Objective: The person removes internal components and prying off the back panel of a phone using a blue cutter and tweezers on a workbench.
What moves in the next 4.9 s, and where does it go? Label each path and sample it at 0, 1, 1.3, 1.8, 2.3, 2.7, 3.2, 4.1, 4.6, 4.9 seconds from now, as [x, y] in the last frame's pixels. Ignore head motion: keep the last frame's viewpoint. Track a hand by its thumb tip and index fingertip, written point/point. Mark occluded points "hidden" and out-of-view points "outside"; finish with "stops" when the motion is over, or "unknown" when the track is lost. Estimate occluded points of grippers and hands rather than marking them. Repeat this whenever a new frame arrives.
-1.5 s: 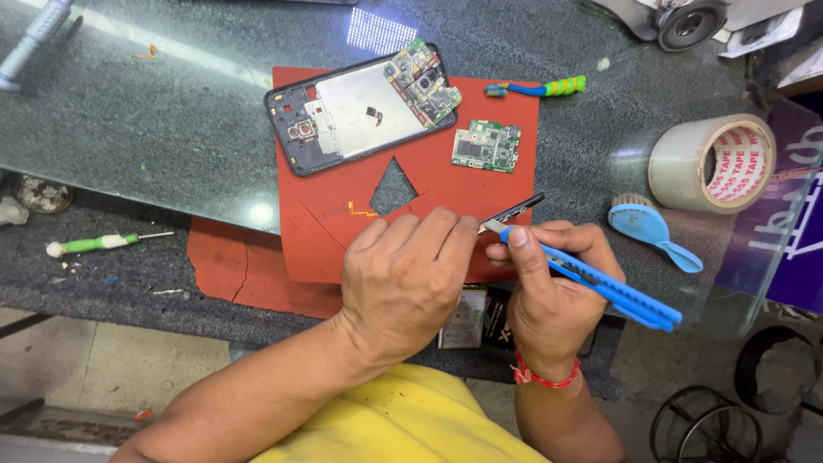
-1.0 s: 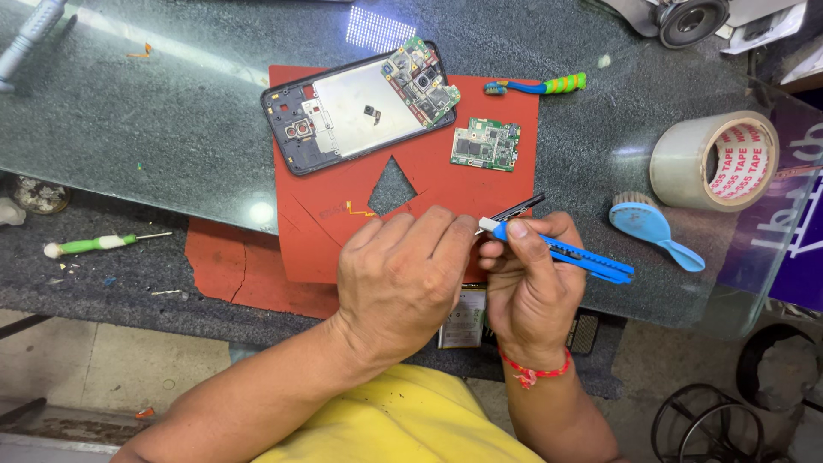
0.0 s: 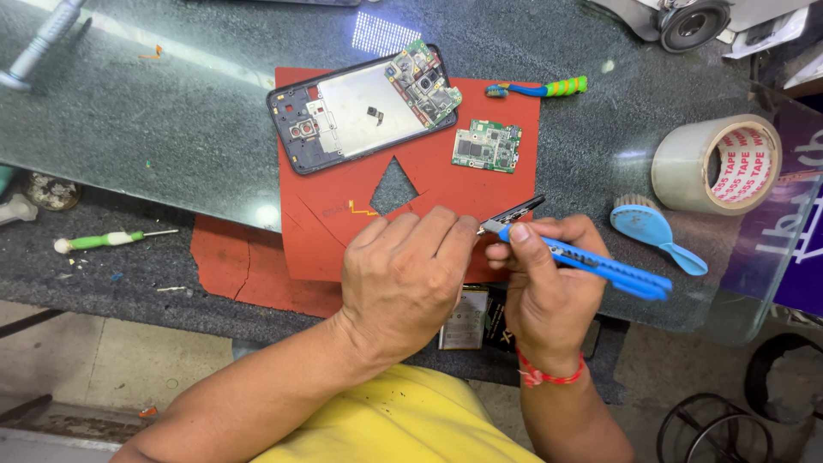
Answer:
blue utility cutter: [585, 261] [571, 305] [590, 267] [573, 309] [573, 257] [633, 308] [586, 308] [577, 295] [564, 295] [566, 265]
left hand: [453, 244]/[468, 217] [458, 249]/[466, 223] [455, 250]/[466, 225] [455, 247]/[467, 222] [463, 244]/[467, 228] [465, 247]/[468, 227] [475, 246]/[480, 227] [474, 240]/[477, 226] [468, 238]/[472, 222] [478, 238]/[476, 224]
right hand: [523, 229]/[538, 230] [518, 248]/[540, 252] [521, 231]/[537, 236] [511, 245]/[536, 252] [539, 232]/[547, 230] [610, 291]/[588, 266] [535, 266]/[543, 258] [521, 256]/[530, 251] [512, 253]/[521, 256] [541, 247]/[539, 243]

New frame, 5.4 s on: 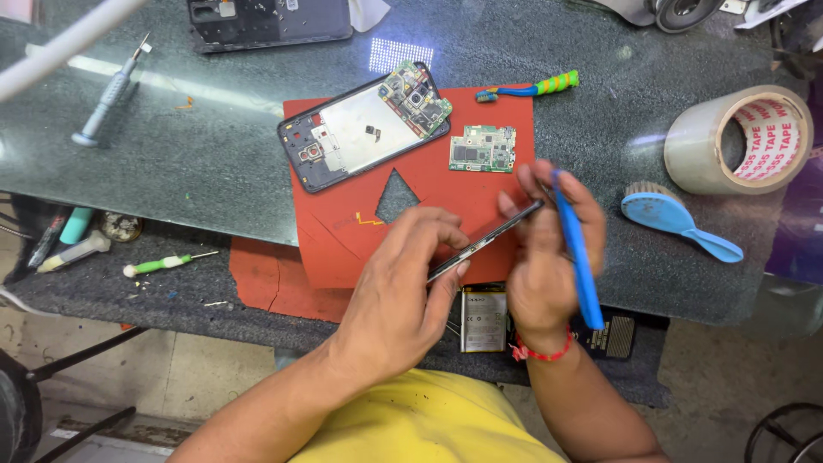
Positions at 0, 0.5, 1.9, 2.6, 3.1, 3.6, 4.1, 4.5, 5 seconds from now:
blue utility cutter: [576, 247] [536, 213] [536, 243] [527, 219] [506, 308] [503, 310] [482, 324] [510, 309] [502, 310]
black phone display assembly: [471, 250] [450, 246] [424, 239] [418, 242] [419, 239] [423, 239] [423, 242] stops
left hand: [453, 266]/[456, 236] [458, 289]/[449, 206] [405, 185]/[443, 181] [404, 180]/[444, 187] [408, 180]/[439, 196] [409, 184]/[440, 181] [414, 191]/[445, 191] [415, 191]/[445, 184] [411, 188]/[442, 182]
right hand: [548, 214]/[564, 181] [472, 190]/[505, 152] [458, 227]/[449, 215] [447, 220]/[440, 216] [435, 259]/[449, 255] [430, 267]/[447, 261] [430, 269]/[434, 270] [431, 268]/[445, 266] [428, 270]/[442, 261]

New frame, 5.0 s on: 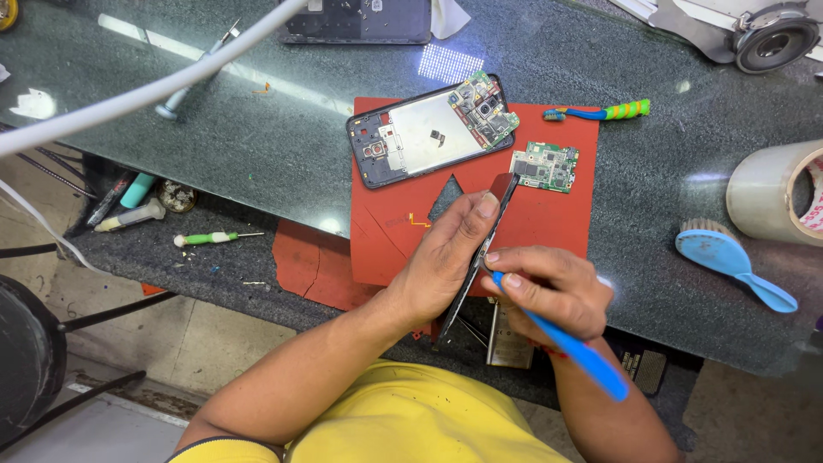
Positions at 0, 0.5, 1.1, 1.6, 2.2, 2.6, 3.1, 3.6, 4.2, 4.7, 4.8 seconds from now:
blue utility cutter: [558, 334] [524, 346] [541, 338] [579, 376] [592, 396] [563, 376] [625, 391] [681, 338] [608, 278] [614, 274] [609, 257]
black phone display assembly: [476, 260] [476, 263] [479, 262] [489, 259] [496, 270] [498, 269] [490, 255] [493, 267] [486, 262] stops
left hand: [481, 204]/[503, 201] [485, 206]/[506, 206] [483, 205]/[504, 203] [505, 232]/[494, 190] [527, 284]/[480, 186] [547, 295]/[475, 188] [523, 260]/[471, 181] [491, 218]/[511, 205] [500, 209]/[519, 212] [508, 210]/[525, 222] [508, 208]/[524, 225]
right hand: [485, 285]/[504, 278] [480, 282]/[486, 284] [499, 268]/[512, 279] [521, 270]/[526, 263] [521, 291]/[528, 288] [519, 283]/[542, 293] [556, 307]/[555, 306] [651, 300]/[577, 265] [538, 266]/[544, 250] [528, 258]/[531, 249] [527, 256]/[530, 243]

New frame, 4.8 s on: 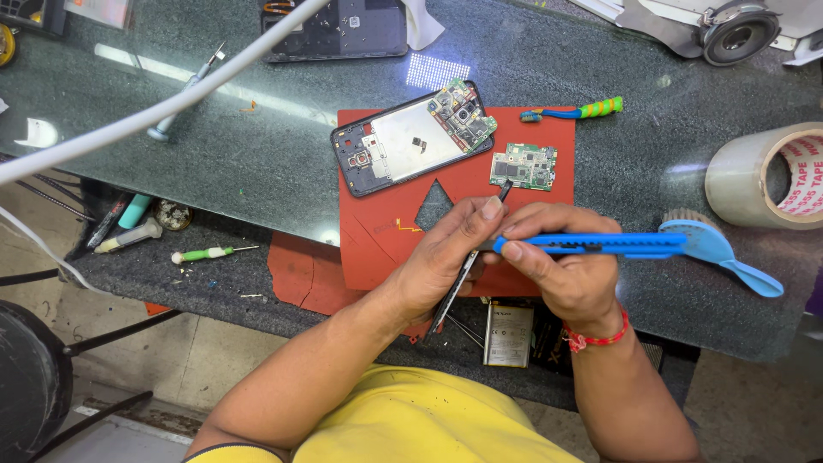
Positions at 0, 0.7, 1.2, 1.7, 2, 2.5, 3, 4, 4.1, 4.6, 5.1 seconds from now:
blue utility cutter: [586, 244] [590, 275] [583, 279] [577, 251] [586, 278] [580, 257] [580, 260] [559, 292] [566, 290] [594, 285] [581, 292]
left hand: [486, 201]/[507, 219] [485, 199]/[506, 213] [485, 200]/[505, 216] [489, 201]/[502, 220] [486, 202]/[499, 224] [486, 201]/[502, 221] [476, 196]/[499, 207] [458, 181]/[504, 205] [460, 180]/[503, 203] [468, 186]/[503, 200] [469, 189]/[501, 205]
right hand: [509, 247]/[511, 236] [508, 250]/[519, 247] [502, 257]/[512, 248] [518, 251]/[521, 241] [511, 255]/[522, 249] [517, 250]/[521, 237] [524, 245]/[529, 232] [502, 258]/[520, 247] [510, 259]/[522, 247] [536, 255]/[551, 247] [517, 259]/[533, 252]

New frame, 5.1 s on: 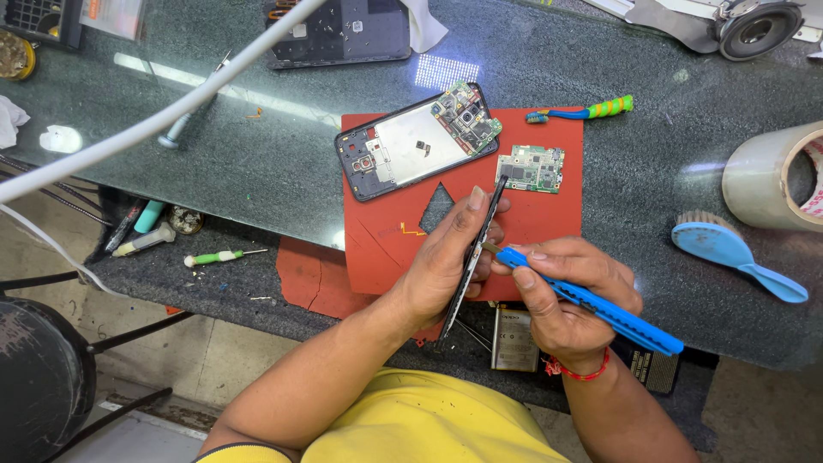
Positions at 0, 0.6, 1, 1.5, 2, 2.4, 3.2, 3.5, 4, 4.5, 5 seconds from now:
blue utility cutter: [586, 300] [591, 265] [592, 288] [600, 278] [594, 272] [606, 278] [545, 350] [564, 309] [538, 302] [535, 303] [550, 304]
left hand: [469, 194]/[506, 207] [475, 199]/[506, 207] [473, 198]/[505, 206] [476, 204]/[498, 218] [478, 203]/[497, 227] [487, 211]/[504, 216] [460, 202]/[495, 209] [429, 204]/[492, 186] [420, 196]/[502, 173] [422, 198]/[504, 175] [425, 199]/[518, 181]
right hand: [520, 266]/[536, 258] [536, 257]/[540, 247] [527, 259]/[537, 254] [525, 255]/[534, 251] [529, 259]/[535, 255] [533, 264]/[540, 263] [493, 305]/[512, 306] [511, 285]/[528, 272] [477, 270]/[492, 262] [472, 267]/[483, 265] [487, 274]/[497, 271]

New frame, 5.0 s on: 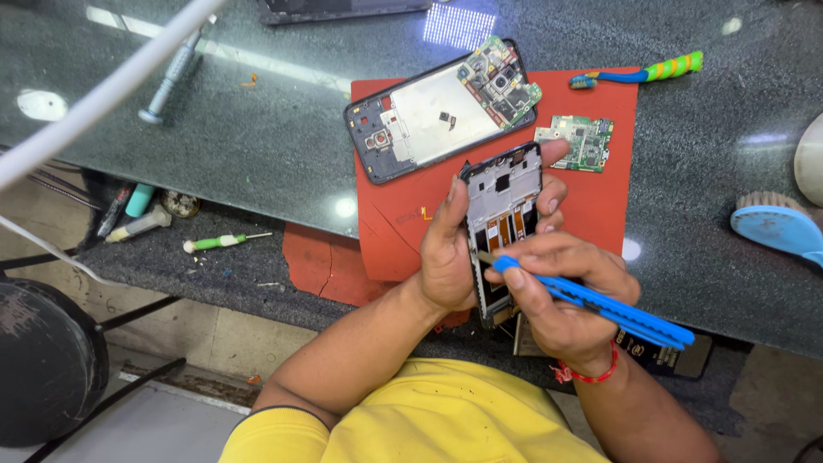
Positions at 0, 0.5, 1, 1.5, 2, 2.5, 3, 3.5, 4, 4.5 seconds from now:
blue utility cutter: [589, 301] [579, 308] [575, 317] [576, 314] [576, 360] [622, 363] [616, 342] [722, 330] [696, 285] [694, 279]
black phone display assembly: [507, 233] [503, 233] [501, 234] [503, 233] [497, 236] [504, 232] [520, 247] [541, 255] [536, 251] [534, 254]
left hand: [450, 183]/[554, 158] [449, 186]/[551, 161] [448, 184]/[548, 161] [453, 183]/[551, 163] [454, 189]/[518, 156] [436, 223]/[462, 185] [507, 293]/[497, 239] [522, 281]/[529, 263] stops
right hand: [515, 265]/[527, 262] [507, 270]/[520, 268] [502, 270]/[523, 269] [503, 269]/[524, 265] [513, 300]/[537, 302] [560, 304]/[587, 266] [575, 290]/[562, 284] [637, 318]/[628, 273] [603, 282]/[611, 267] [601, 275]/[607, 262]

